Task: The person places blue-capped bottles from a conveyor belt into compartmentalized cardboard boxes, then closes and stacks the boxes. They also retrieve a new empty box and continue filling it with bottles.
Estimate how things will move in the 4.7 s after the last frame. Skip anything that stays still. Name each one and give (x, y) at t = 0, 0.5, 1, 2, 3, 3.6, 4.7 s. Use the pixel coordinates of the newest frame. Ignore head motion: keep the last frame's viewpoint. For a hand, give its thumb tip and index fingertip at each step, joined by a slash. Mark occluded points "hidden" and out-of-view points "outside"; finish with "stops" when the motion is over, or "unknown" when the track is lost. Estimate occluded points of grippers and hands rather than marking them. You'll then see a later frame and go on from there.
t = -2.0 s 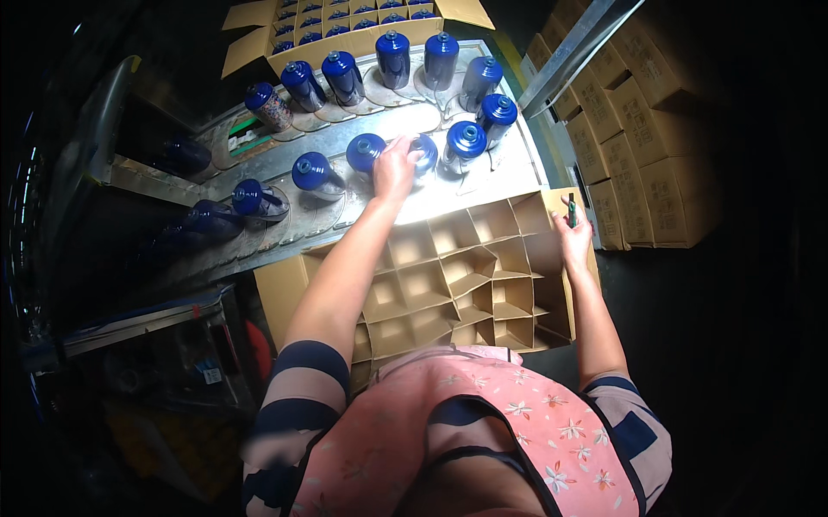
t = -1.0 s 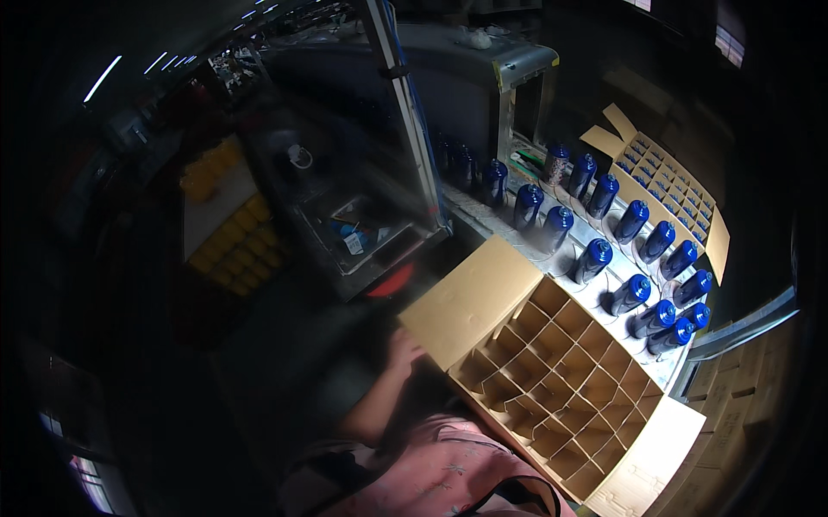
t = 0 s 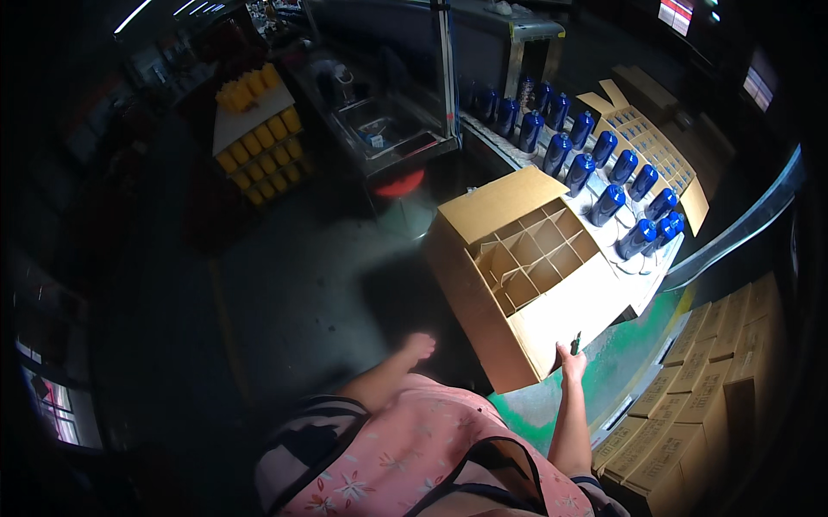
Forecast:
cardboard box with empty dividers: (524, 278) (509, 281) (468, 275) (493, 283) (646, 422) (734, 370) (712, 164)
small green cutter: (576, 344) (549, 362) (570, 348) (572, 362) (621, 516) (727, 441) (759, 165)
left hand: (431, 338)/(431, 339) (447, 343)/(447, 348) (406, 288)/(404, 295) (435, 330)/(432, 331) (553, 401)/(554, 392) (669, 350)/(663, 345) (700, 177)/(689, 177)
right hand: (560, 343)/(567, 353) (535, 357)/(540, 366) (554, 344)/(555, 349) (555, 357)/(556, 363) (618, 506)/(635, 499) (729, 434)/(735, 427) (758, 168)/(757, 167)

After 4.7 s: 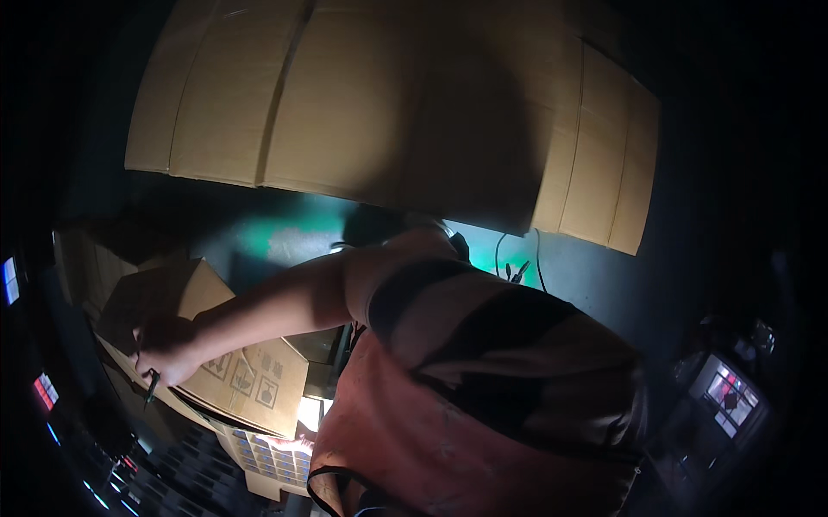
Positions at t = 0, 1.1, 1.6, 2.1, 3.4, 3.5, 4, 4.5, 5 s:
cardboard box with empty dividers: (213, 349) (228, 90) (186, 99) (214, 113) (228, 108) (229, 108) (224, 113) stops
small green cutter: (151, 385) (201, 30) (177, 29) (202, 49) (219, 29) (219, 30) (216, 23) (237, 52) (265, 98)
left hand: (255, 415)/(259, 396) (188, 127)/(198, 124) (169, 102)/(173, 103) (198, 85)/(199, 91) (223, 67)/(228, 71) (223, 67)/(227, 74) (270, 40)/(273, 42) (321, 32)/(322, 35) (370, 43)/(371, 46)
right hand: (156, 383)/(156, 378) (196, 36)/(195, 35) (174, 35)/(171, 36) (202, 52)/(200, 53) (218, 31)/(217, 33) (219, 31)/(217, 33) (216, 26)/(215, 30) (243, 48)/(244, 52) (268, 92)/(273, 97)

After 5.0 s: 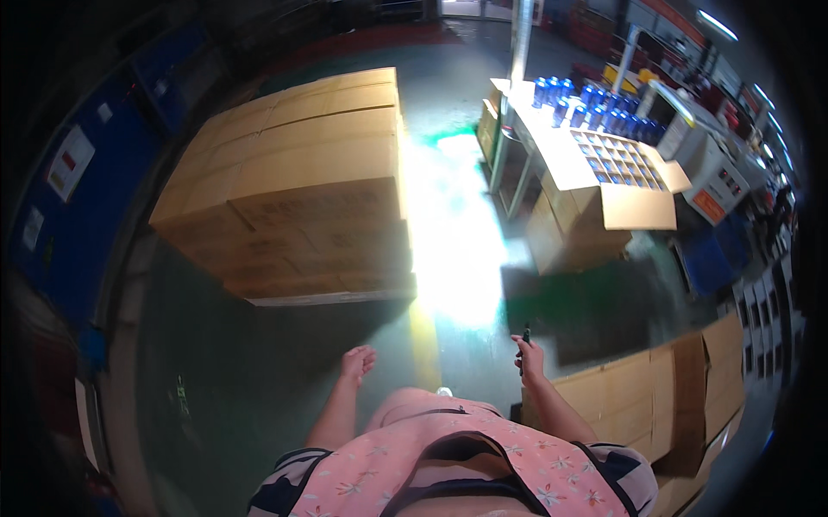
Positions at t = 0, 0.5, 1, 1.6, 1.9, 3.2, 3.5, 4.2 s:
small green cutter: (525, 339) (505, 237) (513, 163) (469, 94) (460, 78) (475, 64) (476, 57) (402, 48)
left hand: (368, 348)/(370, 348) (408, 187)/(413, 195) (430, 127)/(433, 126) (409, 81)/(410, 82) (392, 72)/(392, 75) (421, 32)/(422, 34) (428, 39)/(429, 41) (472, 46)/(471, 46)
right hand: (519, 342)/(515, 338) (499, 233)/(494, 235) (507, 164)/(505, 165) (464, 96)/(463, 98) (454, 77)/(456, 83) (471, 63)/(469, 66) (472, 55)/(471, 59) (408, 48)/(407, 50)

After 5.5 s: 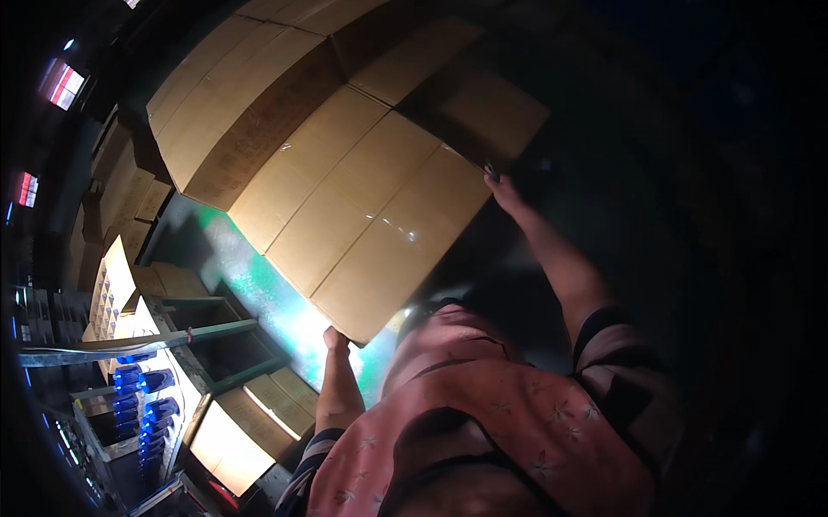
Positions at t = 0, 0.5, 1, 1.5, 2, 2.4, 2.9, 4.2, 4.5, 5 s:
cardboard box of blue bottles: (401, 246) (418, 257) (418, 270) (426, 275) (438, 286) (402, 348) (323, 451) (261, 465) (246, 456) (248, 454)
small green cutter: (490, 171) (482, 152) (556, 225) hidden hidden hidden (377, 328) (312, 463) (275, 437) (273, 444)
left hand: (340, 318)/(345, 322) (372, 333)/(373, 336) (340, 308)/(347, 313) (353, 282)/(362, 282) (347, 313)/(363, 314) (318, 409)/(327, 397) (295, 515)/(298, 505) (215, 491)/(224, 482) (205, 482)/(212, 472) (217, 484)/(219, 477)
right hand: (481, 174)/(482, 172) (474, 149)/(479, 157) (538, 229)/(551, 229) (543, 253)/(539, 257) (547, 238)/(538, 242) (513, 252)/(500, 250) (360, 336)/(352, 336) (301, 459)/(301, 450) (266, 439)/(278, 432) (265, 446)/(273, 438)

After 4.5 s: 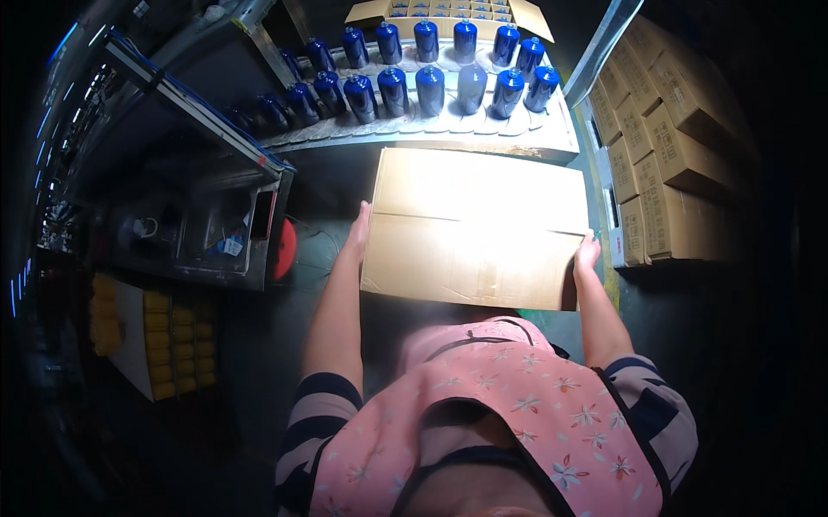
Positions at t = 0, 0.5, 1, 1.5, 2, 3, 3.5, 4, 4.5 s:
cardboard box of blue bottles: (476, 229) (468, 232) (470, 191) (475, 196) (475, 196) (460, 189) (444, 200) (449, 218) (442, 267)
small green cutter: (593, 237) (588, 240) (605, 169) (538, 115) (478, 72) (455, 162) (545, 176) (490, 242) (471, 363)
left hand: (367, 199)/(383, 202) (366, 220)/(369, 218) (354, 177)/(354, 178) (407, 75)/(399, 64) (432, 78)/(428, 64) (368, 183)/(363, 179) (312, 197)/(304, 194) (310, 238)/(299, 236) (320, 384)/(315, 377)
right hand: (590, 230)/(585, 237) (585, 233)/(578, 237) (600, 161)/(591, 162) (521, 115)/(519, 111) (467, 79)/(473, 73) (461, 162)/(468, 163) (544, 177)/(552, 180) (487, 256)/(491, 251) (462, 379)/(473, 377)

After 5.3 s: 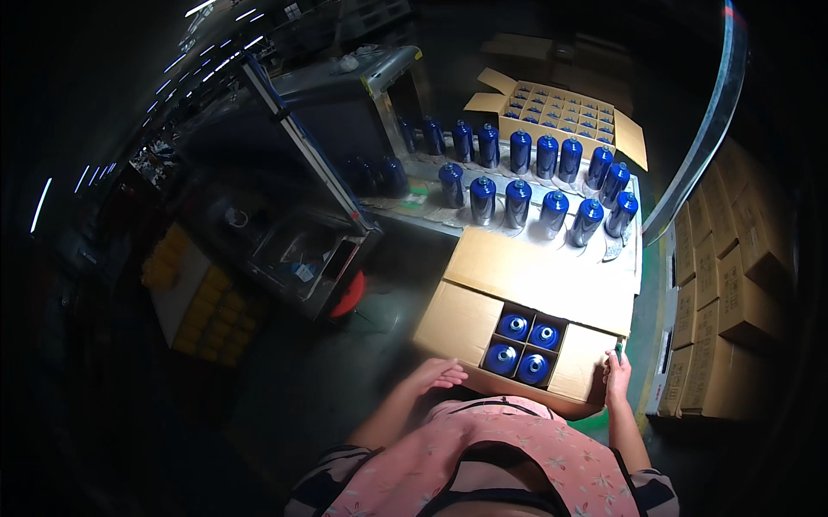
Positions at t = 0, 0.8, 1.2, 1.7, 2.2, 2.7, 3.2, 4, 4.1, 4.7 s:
cardboard box of blue bottles: (528, 330) (542, 308) (542, 280) (532, 300) (521, 338) (522, 340) (539, 307) (536, 302) (535, 303) (530, 305)
small green cutter: (618, 350) (650, 302) (632, 267) (632, 278) (635, 307) (632, 302) (635, 263) (666, 286) (671, 290) (627, 330)
left hand: (455, 358)/(461, 370) (480, 231)/(481, 226) (478, 199)/(481, 204) (471, 205)/(471, 217) (463, 251)/(466, 250) (474, 252)/(475, 257) (487, 226)/(479, 220) (442, 260)/(451, 249) (428, 262)/(432, 249) (444, 282)/(437, 282)
right hand: (612, 352)/(608, 355) (644, 295)/(646, 292) (628, 260)/(622, 264) (630, 269)/(625, 271) (625, 306)/(619, 300) (625, 301)/(619, 307) (630, 262)/(627, 270) (649, 284)/(644, 280) (661, 288)/(656, 279) (620, 323)/(621, 321)

